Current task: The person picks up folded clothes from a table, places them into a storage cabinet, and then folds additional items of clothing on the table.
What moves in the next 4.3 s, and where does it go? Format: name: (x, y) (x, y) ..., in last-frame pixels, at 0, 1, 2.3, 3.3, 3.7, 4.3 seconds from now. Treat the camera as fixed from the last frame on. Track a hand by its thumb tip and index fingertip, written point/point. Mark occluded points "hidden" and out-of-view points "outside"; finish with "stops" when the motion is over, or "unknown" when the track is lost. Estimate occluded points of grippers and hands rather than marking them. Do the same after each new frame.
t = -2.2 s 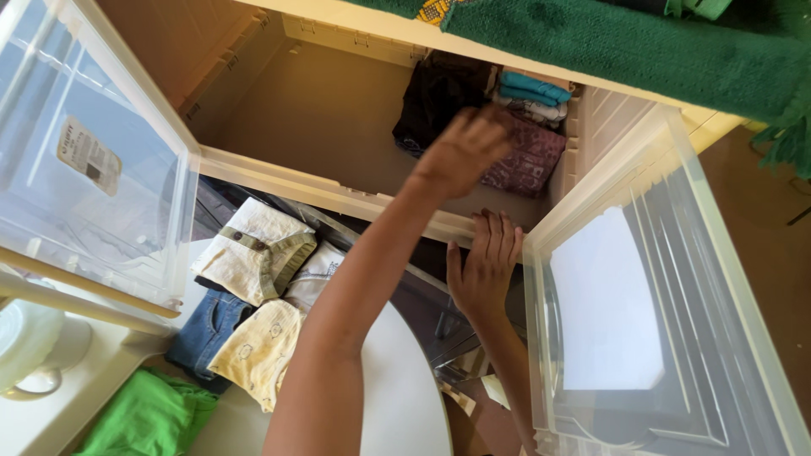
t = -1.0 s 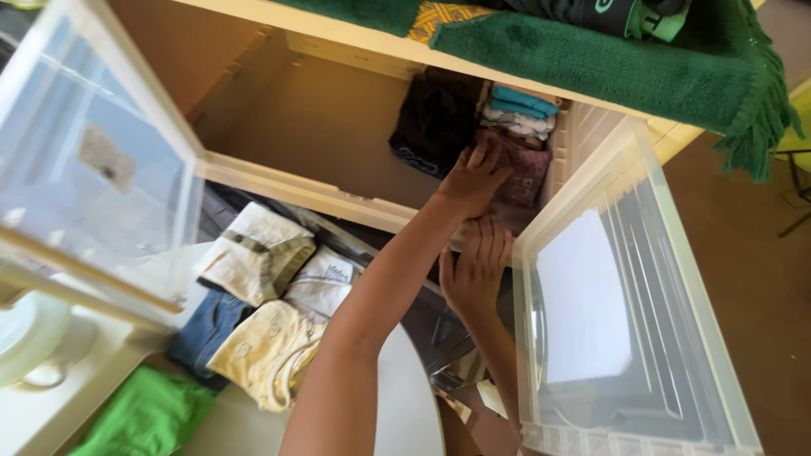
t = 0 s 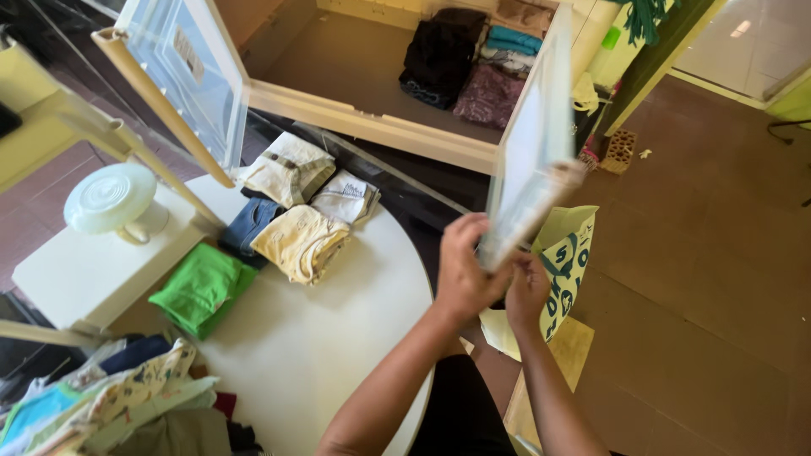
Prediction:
translucent cabinet door with blue-and-white paper label: (535, 158) (475, 87) (435, 105) stops
left hand: (508, 256)/(483, 221) (389, 333)/(382, 312) (350, 373)/(333, 354) (334, 379)/(327, 365) outside outside
right hand: (516, 260)/(509, 254) (454, 183)/(459, 147) (381, 273)/(385, 251) (361, 319)/(353, 312) (307, 404)/(298, 403) (236, 418)/(222, 428)

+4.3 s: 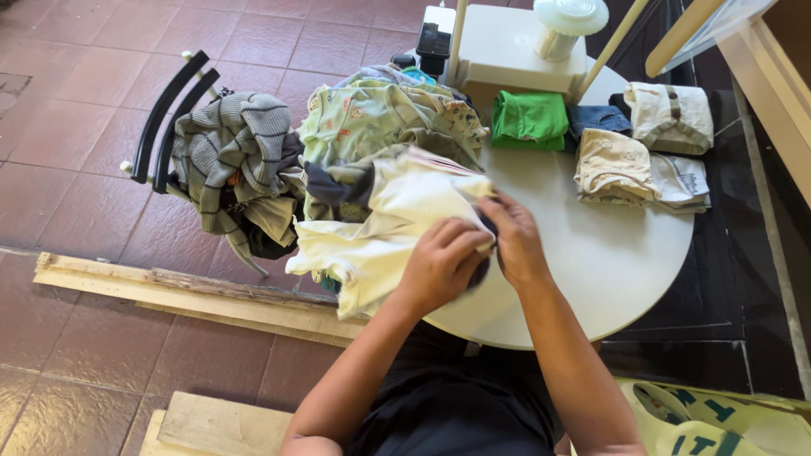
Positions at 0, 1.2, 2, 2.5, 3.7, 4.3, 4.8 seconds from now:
white baby bodysuit with navy sleeves: (399, 228) (550, 298) (573, 264) (578, 264) (587, 258) (587, 261) (571, 258)
left hand: (481, 251)/(485, 234) (534, 278)/(529, 242) (532, 245)/(540, 188) (544, 288)/(548, 258) (498, 247)/(513, 233) (491, 239)/(501, 228) (513, 207)/(512, 190)
right hand: (494, 197)/(478, 193) (637, 275)/(642, 264) (642, 246)/(681, 231) (674, 365)/(651, 344) (772, 368)/(730, 348) (773, 370)/(731, 340) (714, 298)/(676, 280)

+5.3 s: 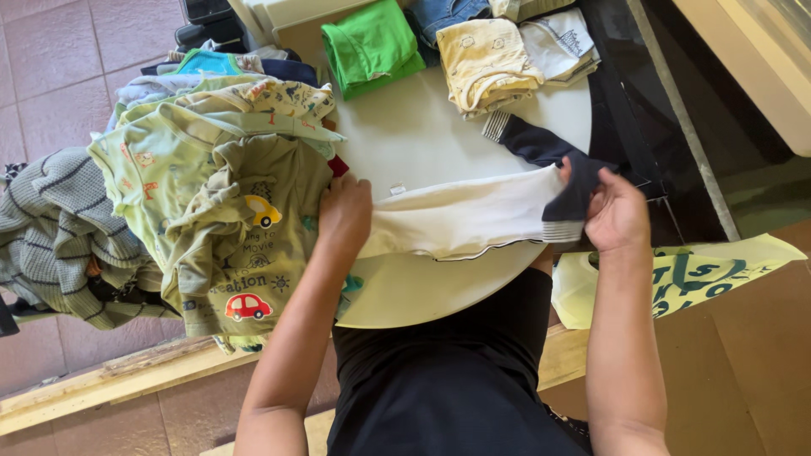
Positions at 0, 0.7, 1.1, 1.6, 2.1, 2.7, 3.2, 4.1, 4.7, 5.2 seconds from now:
white baby bodysuit with navy sleeves: (463, 215) (478, 226) (501, 221) (483, 230) (488, 233) (480, 238) (475, 233) (488, 239) (487, 237) (470, 236)
left hand: (359, 204)/(363, 196) (449, 242)/(442, 192) (446, 244)/(435, 196) (434, 250)/(419, 205) (432, 240)/(422, 217) (431, 224)/(428, 208) (467, 230)/(463, 195) (488, 229)/(472, 181) (513, 162)/(529, 143) (513, 155)/(521, 148)
right hand: (606, 166)/(577, 155) (605, 211)/(600, 216) (642, 200)/(690, 179) (607, 192)/(629, 184) (609, 190)/(614, 187) (590, 210)/(598, 195) (556, 181)/(571, 169) (544, 174)/(549, 163) (557, 156)/(556, 149) (545, 164)/(541, 145)

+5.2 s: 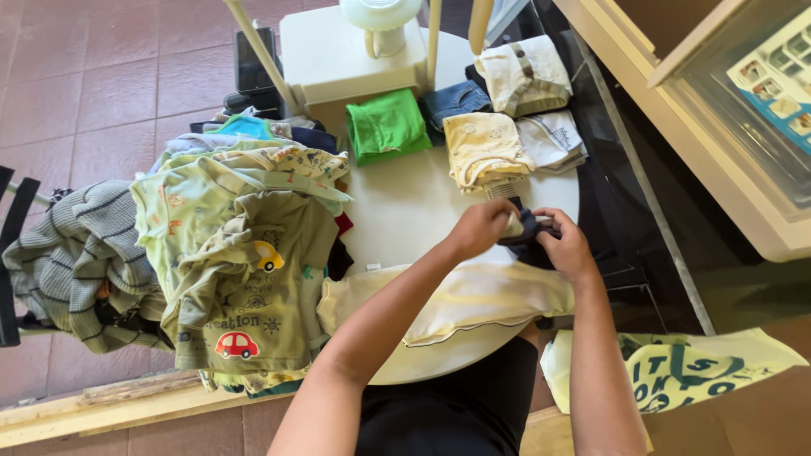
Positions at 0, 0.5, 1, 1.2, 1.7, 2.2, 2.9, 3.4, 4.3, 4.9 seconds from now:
white baby bodysuit with navy sleeves: (463, 294) (458, 297) (461, 301) (462, 302) (470, 297) (465, 300) (458, 278) (471, 269) (462, 274) (465, 276)
left hand: (507, 221)/(515, 216) (512, 205)/(490, 183) (495, 197)/(514, 198) (505, 223)/(510, 187) (488, 210)/(488, 198) (493, 202)/(506, 207) (413, 148)/(405, 158) (420, 172)/(410, 162) (421, 280)/(402, 264) (390, 290)/(373, 275)
right hand: (538, 232)/(535, 215) (537, 228)/(536, 218) (550, 231)/(540, 216) (546, 234)/(535, 222) (557, 230)/(550, 223) (552, 234)/(544, 228) (545, 226)/(566, 217) (578, 230)/(608, 216) (497, 258)/(550, 210) (561, 208)/(568, 204)

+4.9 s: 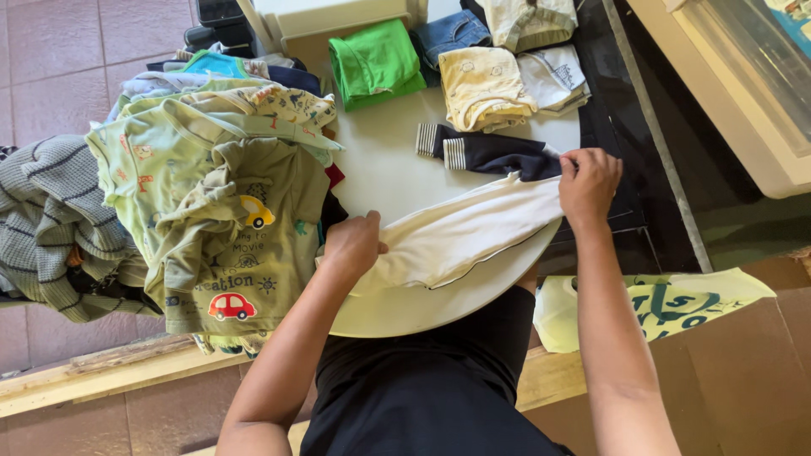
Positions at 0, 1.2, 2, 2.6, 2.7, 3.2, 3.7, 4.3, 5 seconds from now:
white baby bodysuit with navy sleeves: (463, 232) (466, 224) (469, 228) (465, 233) (457, 236) (469, 225) (481, 233) (468, 237) (462, 238)
left hand: (386, 247)/(368, 232) (382, 240)/(369, 233) (445, 120)/(439, 129) (420, 134)/(417, 127) (411, 142)/(411, 136) (484, 230)/(481, 189) (475, 244)/(464, 209) (443, 178)/(441, 172) (423, 171)/(410, 156)
right hand: (561, 161)/(569, 156) (567, 138)/(572, 136) (542, 155)/(554, 150) (531, 166)/(543, 168) (525, 180)/(538, 177) (520, 156)/(524, 150) (548, 161)/(550, 144) (577, 186)/(587, 175) (547, 155)/(557, 158)

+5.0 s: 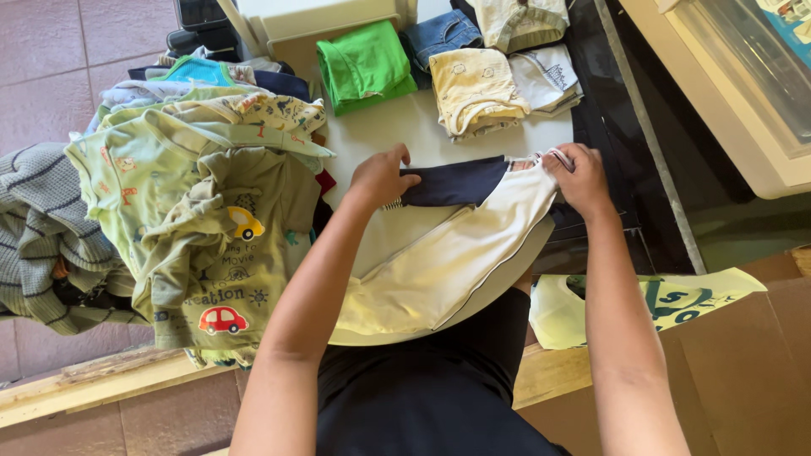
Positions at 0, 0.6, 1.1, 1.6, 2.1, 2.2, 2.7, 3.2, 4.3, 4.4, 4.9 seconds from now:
white baby bodysuit with navy sleeves: (459, 247) (460, 236) (471, 242) (457, 265) (446, 262) (446, 261) (448, 260) (447, 264) (442, 275) (448, 276) (465, 274)
left hand: (416, 180)/(402, 165) (420, 116)/(424, 104) (469, 258)/(457, 215) (454, 223)/(437, 203) (431, 139)/(411, 121) (435, 133)/(410, 112) (535, 254)/(540, 237) (522, 281)/(537, 265) (494, 243)/(482, 224) (478, 247)/(467, 229) (471, 251)/(461, 222)
right hand: (543, 160)/(553, 161) (549, 155)/(574, 148) (495, 180)/(509, 148) (464, 210)/(476, 171) (462, 211)/(478, 169) (485, 200)/(493, 176) (541, 177)/(529, 171) (524, 189)/(523, 172) (528, 184)/(513, 178) (524, 183)/(515, 180) (476, 212)/(473, 188)

